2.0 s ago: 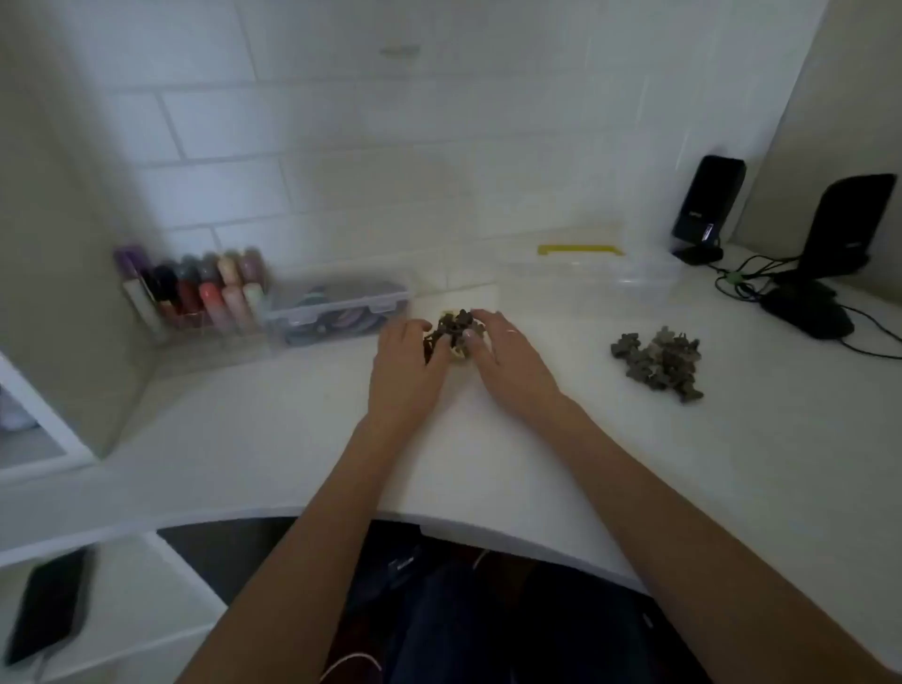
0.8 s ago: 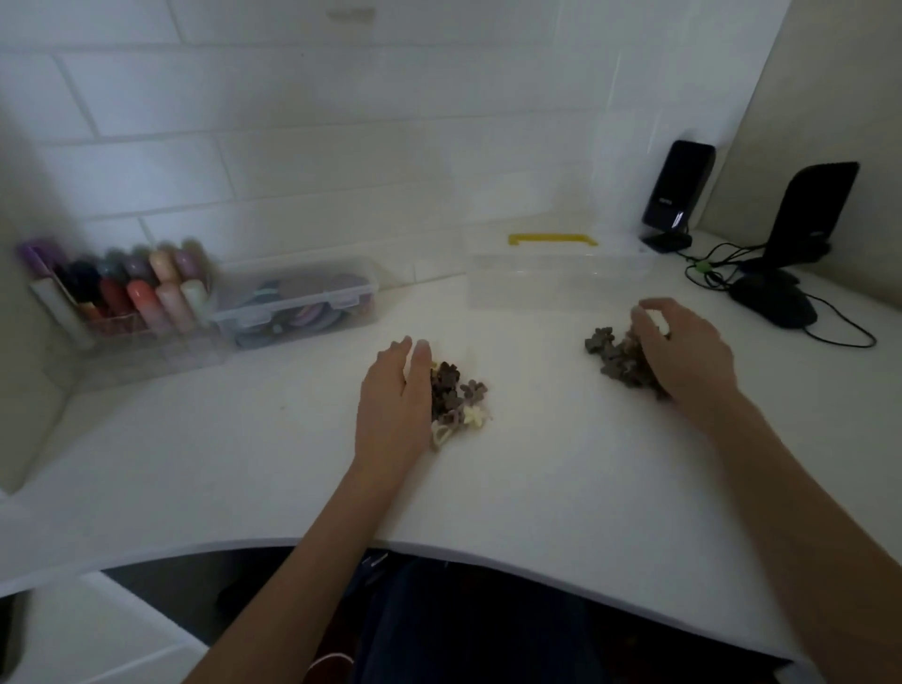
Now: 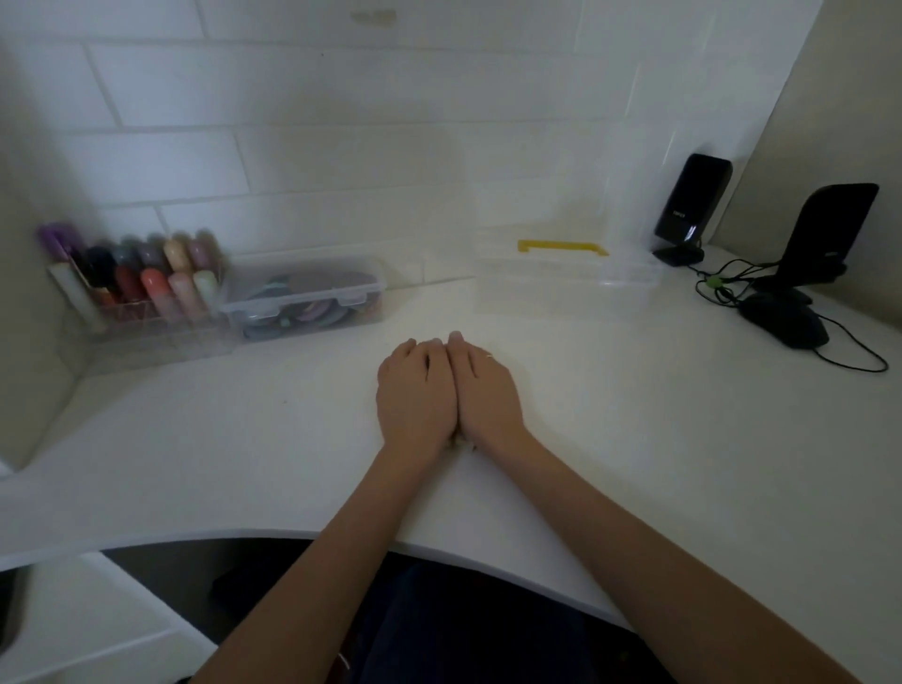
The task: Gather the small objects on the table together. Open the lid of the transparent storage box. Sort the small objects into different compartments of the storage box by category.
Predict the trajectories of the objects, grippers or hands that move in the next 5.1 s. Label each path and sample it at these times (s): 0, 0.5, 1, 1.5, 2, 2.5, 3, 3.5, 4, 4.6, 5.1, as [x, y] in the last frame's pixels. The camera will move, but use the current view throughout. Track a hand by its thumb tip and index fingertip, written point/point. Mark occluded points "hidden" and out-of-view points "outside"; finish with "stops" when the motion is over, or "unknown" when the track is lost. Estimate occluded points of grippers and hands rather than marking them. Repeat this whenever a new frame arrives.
pile of brown and cream hair clips: [459, 441] [390, 382] [323, 358] [332, 348] stops
clear storage box with yellow handle: [567, 279] [567, 279] [567, 279] [569, 276] [549, 324] [553, 344] [545, 348] [531, 339] [491, 321] stops
small pale hair clip: hidden hidden hidden hidden hidden hidden hidden hidden [383, 389] [454, 327] hidden
left hand: [433, 341]/[448, 366] [354, 323]/[375, 334] [392, 346]/[369, 316] [450, 345]/[434, 312] [465, 349]/[434, 300] [481, 360]/[452, 308] [479, 363]/[458, 361] [463, 366]/[451, 325] [353, 401]/[348, 395] [360, 391]/[352, 374] [359, 399]/[354, 374]
right hand: [449, 339]/[436, 360] [427, 323]/[416, 325] [393, 301]/[356, 323] [519, 287]/[530, 233] [490, 344]/[506, 303] [520, 258]/[528, 268] [528, 286]/[536, 298] [502, 321]/[495, 295] [386, 396]/[384, 372] [457, 325]/[456, 320] [368, 386]/[352, 354]

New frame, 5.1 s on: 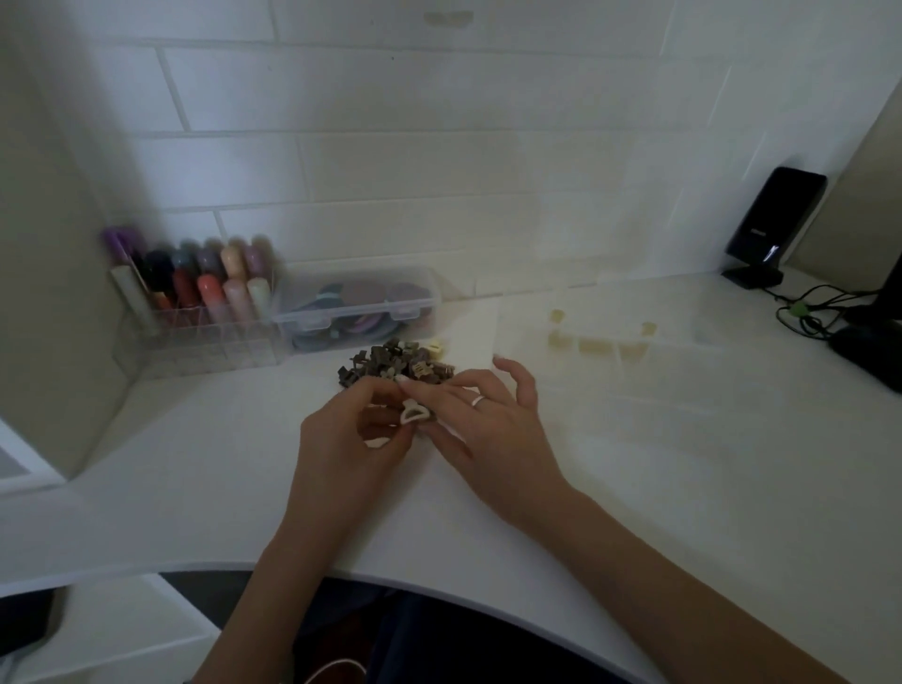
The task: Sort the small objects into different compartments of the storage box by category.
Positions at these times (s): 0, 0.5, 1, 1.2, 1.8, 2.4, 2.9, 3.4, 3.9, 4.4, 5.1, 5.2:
small cream hair clip: [414, 412] [568, 322] [567, 333] hidden hidden hidden hidden hidden hidden hidden hidden hidden
small beige hair clip: hidden hidden hidden hidden [448, 368] [552, 320] [478, 384] stops
dark square hair clip: hidden hidden hidden hidden hidden hidden hidden hidden [432, 411] [505, 366] [594, 389] [583, 403]
left hand: [413, 426]/[413, 402] [440, 440]/[440, 436] [412, 440]/[427, 411] [412, 449]/[431, 410] [464, 411]/[449, 369] [413, 404]/[430, 369] [391, 415]/[394, 386] [401, 404]/[397, 375] [424, 398]/[428, 370] [386, 394]/[403, 384] [423, 438]/[428, 424] [422, 444]/[426, 429]
right hand: [424, 413]/[409, 377] [573, 327]/[571, 318] [568, 337]/[566, 330] [564, 337]/[551, 344] [466, 391]/[449, 363] [561, 326]/[556, 315] [513, 355]/[501, 346] [447, 408]/[442, 377] [446, 403]/[437, 367] [500, 359]/[502, 334] [574, 361]/[561, 359] [577, 346]/[561, 347]

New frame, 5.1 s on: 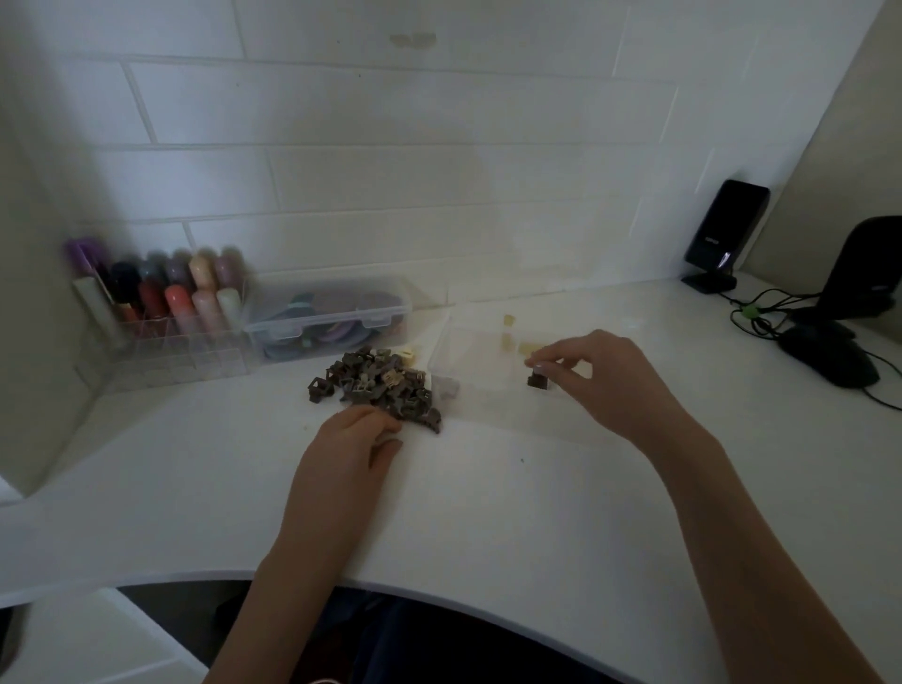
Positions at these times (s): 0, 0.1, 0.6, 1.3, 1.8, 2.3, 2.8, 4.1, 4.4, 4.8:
clear storage box with yellow handle: [555, 379] [555, 379] [555, 379] [555, 379] [551, 367] [588, 356] [591, 355] [567, 348] [569, 353] [576, 355]
left hand: [394, 442]/[398, 428] [392, 447]/[396, 433] [391, 433]/[376, 394] [383, 402]/[379, 383] [442, 360]/[453, 370] [483, 367]/[481, 351] [494, 374]/[487, 353] [419, 380]/[425, 371] [458, 413]/[462, 375] [463, 399]/[465, 399]
right hand: [537, 362]/[525, 361] [540, 348]/[526, 349] [407, 415]/[393, 385] [437, 393]/[430, 375] [539, 362]/[544, 350] [578, 400]/[569, 380] [552, 375]/[556, 368] [535, 392]/[524, 388] [527, 397]/[517, 388] [697, 325]/[704, 330]

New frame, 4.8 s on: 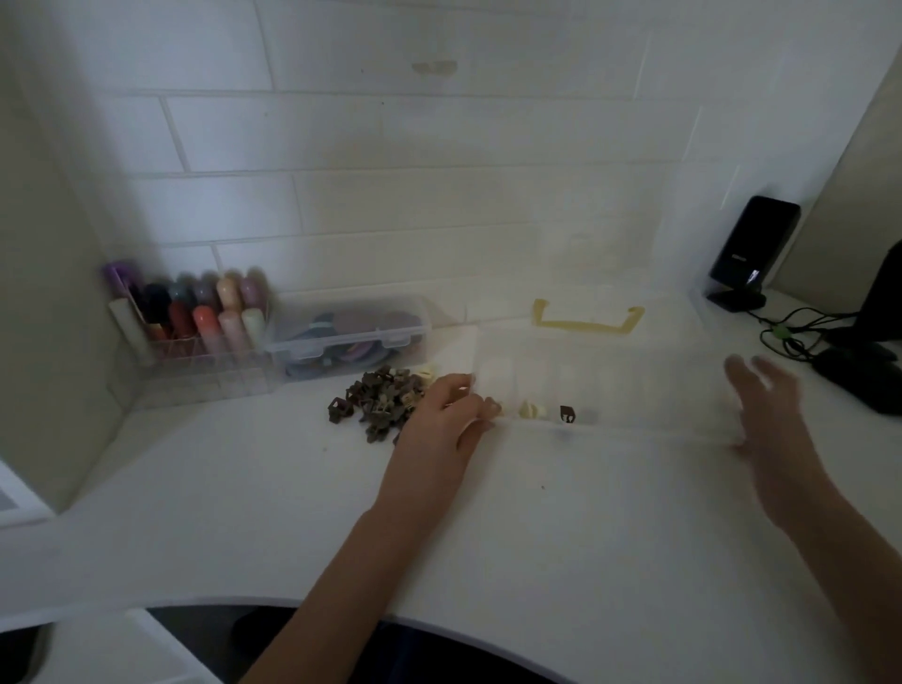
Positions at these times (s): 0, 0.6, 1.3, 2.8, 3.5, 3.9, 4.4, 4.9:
clear storage box with yellow handle: [599, 381] [585, 380] [582, 385] [579, 384] [581, 387] [581, 386] [572, 381] [579, 382]
grey-brown flower hair clip: hidden hidden [418, 384] [478, 400] stops
dark brown hair clip: hidden hidden hidden [444, 442] [520, 380] [490, 367] [587, 410] [576, 421]
left hand: [483, 423]/[485, 422] [392, 434]/[382, 413] [420, 396]/[412, 382] [460, 450]/[456, 427] [520, 386]/[520, 378] [489, 374]/[493, 363] [596, 406]/[590, 396] [507, 411]/[546, 416]
right hand: [727, 351]/[734, 354] [718, 371]/[688, 364] [711, 372]/[674, 360] [711, 371]/[674, 365] [711, 371]/[669, 363] [711, 368]/[670, 360] [709, 371]/[674, 359] [706, 371]/[684, 363]

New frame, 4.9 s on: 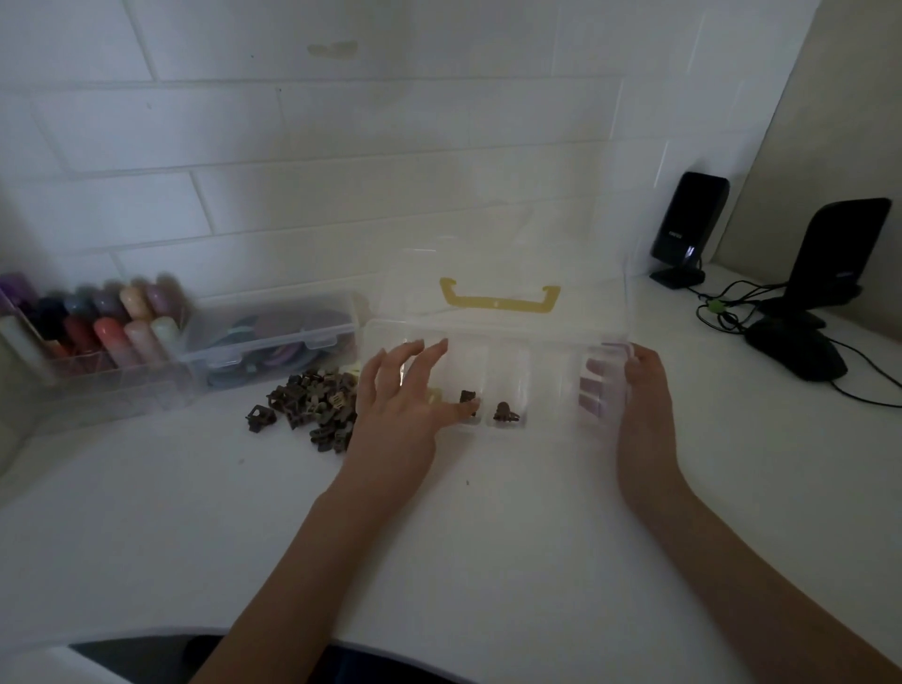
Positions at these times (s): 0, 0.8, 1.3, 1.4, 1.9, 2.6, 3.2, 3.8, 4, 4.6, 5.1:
grey-brown flower hair clip: hidden hidden [338, 443] [339, 443] [389, 354] [397, 356] [397, 356] [397, 356] [397, 356] hidden hidden
grey-brown flower hair clip: hidden hidden hidden hidden hidden hidden [327, 435] [350, 408] [365, 402] [387, 341] [419, 391]
left hand: [428, 407]/[472, 409] [358, 405]/[408, 366] [356, 453]/[349, 425] [347, 450]/[346, 429] [390, 360]/[387, 348] [362, 363]/[377, 347] [348, 443]/[349, 419] [352, 427]/[349, 393] [358, 407]/[361, 387] [382, 334]/[386, 327] [395, 342]/[398, 332]

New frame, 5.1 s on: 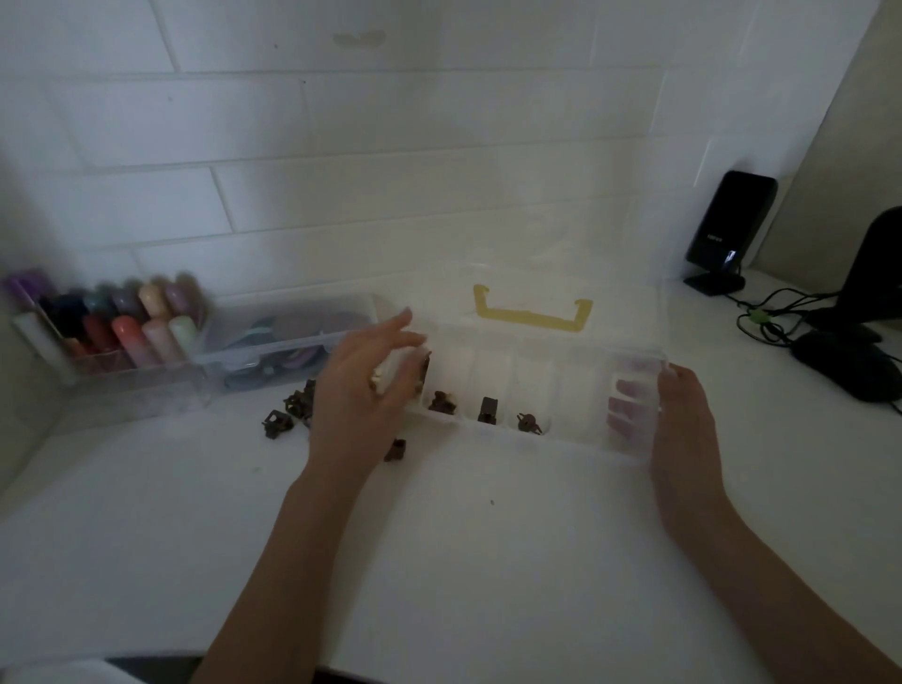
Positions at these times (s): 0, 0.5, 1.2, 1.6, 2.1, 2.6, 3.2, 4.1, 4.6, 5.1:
grey-brown flower hair clip: [396, 450] [398, 443] [413, 345] [419, 364] [419, 364] [419, 364] hidden hidden hidden hidden
grey-brown flower hair clip: hidden hidden hidden hidden [351, 421] [338, 348] [411, 354] [411, 354] [411, 354] hidden
small tan hair clip: hidden hidden hidden hidden hidden hidden hidden [342, 367] [372, 365] [429, 342]
left hand: [419, 351]/[423, 340] [410, 458]/[407, 436] [412, 355]/[402, 314] [350, 435]/[348, 402] [356, 431]/[353, 405] [350, 359]/[341, 335] [348, 372]/[354, 363] [352, 379]/[339, 366] [381, 377]/[354, 363] [424, 347]/[425, 340]

